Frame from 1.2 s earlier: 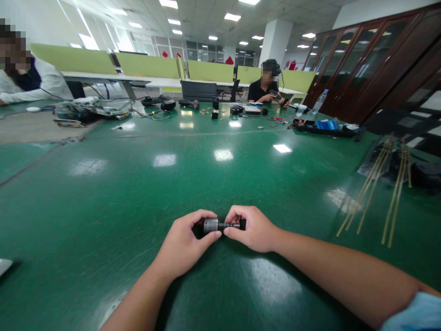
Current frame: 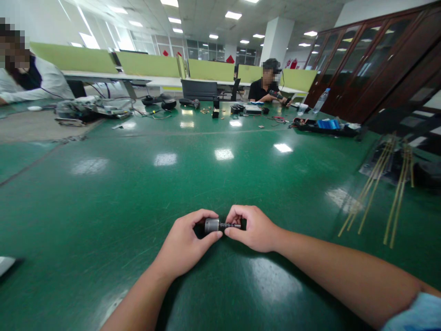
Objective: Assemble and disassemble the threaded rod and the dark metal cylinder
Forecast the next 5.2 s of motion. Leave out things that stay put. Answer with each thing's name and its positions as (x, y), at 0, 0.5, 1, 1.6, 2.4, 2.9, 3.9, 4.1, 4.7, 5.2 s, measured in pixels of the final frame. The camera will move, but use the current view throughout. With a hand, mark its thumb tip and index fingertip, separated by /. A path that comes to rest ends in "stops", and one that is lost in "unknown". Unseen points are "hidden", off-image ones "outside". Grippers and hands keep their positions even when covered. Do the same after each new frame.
left hand: (218, 231)/(220, 219) (218, 231)/(219, 219) (217, 230)/(218, 218) (218, 229)/(217, 217) (216, 226)/(215, 215) stops

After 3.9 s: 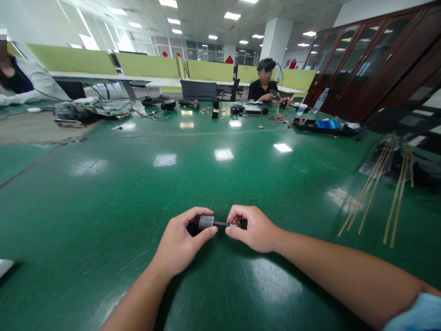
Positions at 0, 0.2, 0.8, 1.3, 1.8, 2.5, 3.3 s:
right hand: (228, 230)/(231, 228) (229, 230)/(231, 228) (229, 227)/(233, 229) (230, 225)/(235, 229) (228, 228)/(233, 230) (229, 224)/(234, 229) (234, 218)/(241, 230)

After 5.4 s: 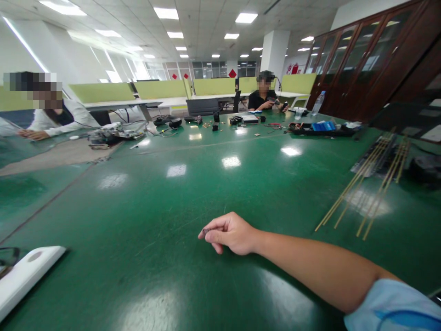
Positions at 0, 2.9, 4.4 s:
right hand: (207, 237)/(201, 238) (211, 233)/(209, 220) (208, 235)/(205, 230)

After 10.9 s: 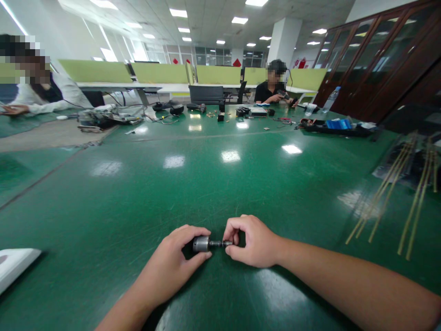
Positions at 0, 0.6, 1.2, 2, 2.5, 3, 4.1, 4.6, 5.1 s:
coil-like threaded rod: (226, 243) (226, 242) (227, 243) (226, 243) (227, 244) (226, 244) (228, 236) (230, 235) (231, 232)
left hand: (206, 252)/(210, 237) (205, 252)/(210, 236) (205, 251)/(210, 236) (204, 252)/(209, 237) (204, 252)/(210, 238) (204, 253)/(211, 238) (204, 247)/(206, 231) stops
right hand: (230, 250)/(228, 244) (226, 252)/(229, 244) (227, 252)/(229, 244) (226, 252)/(229, 245) (226, 252)/(228, 244) (226, 252)/(227, 245) (223, 245)/(219, 239) (224, 241)/(222, 239) (225, 240)/(223, 238)

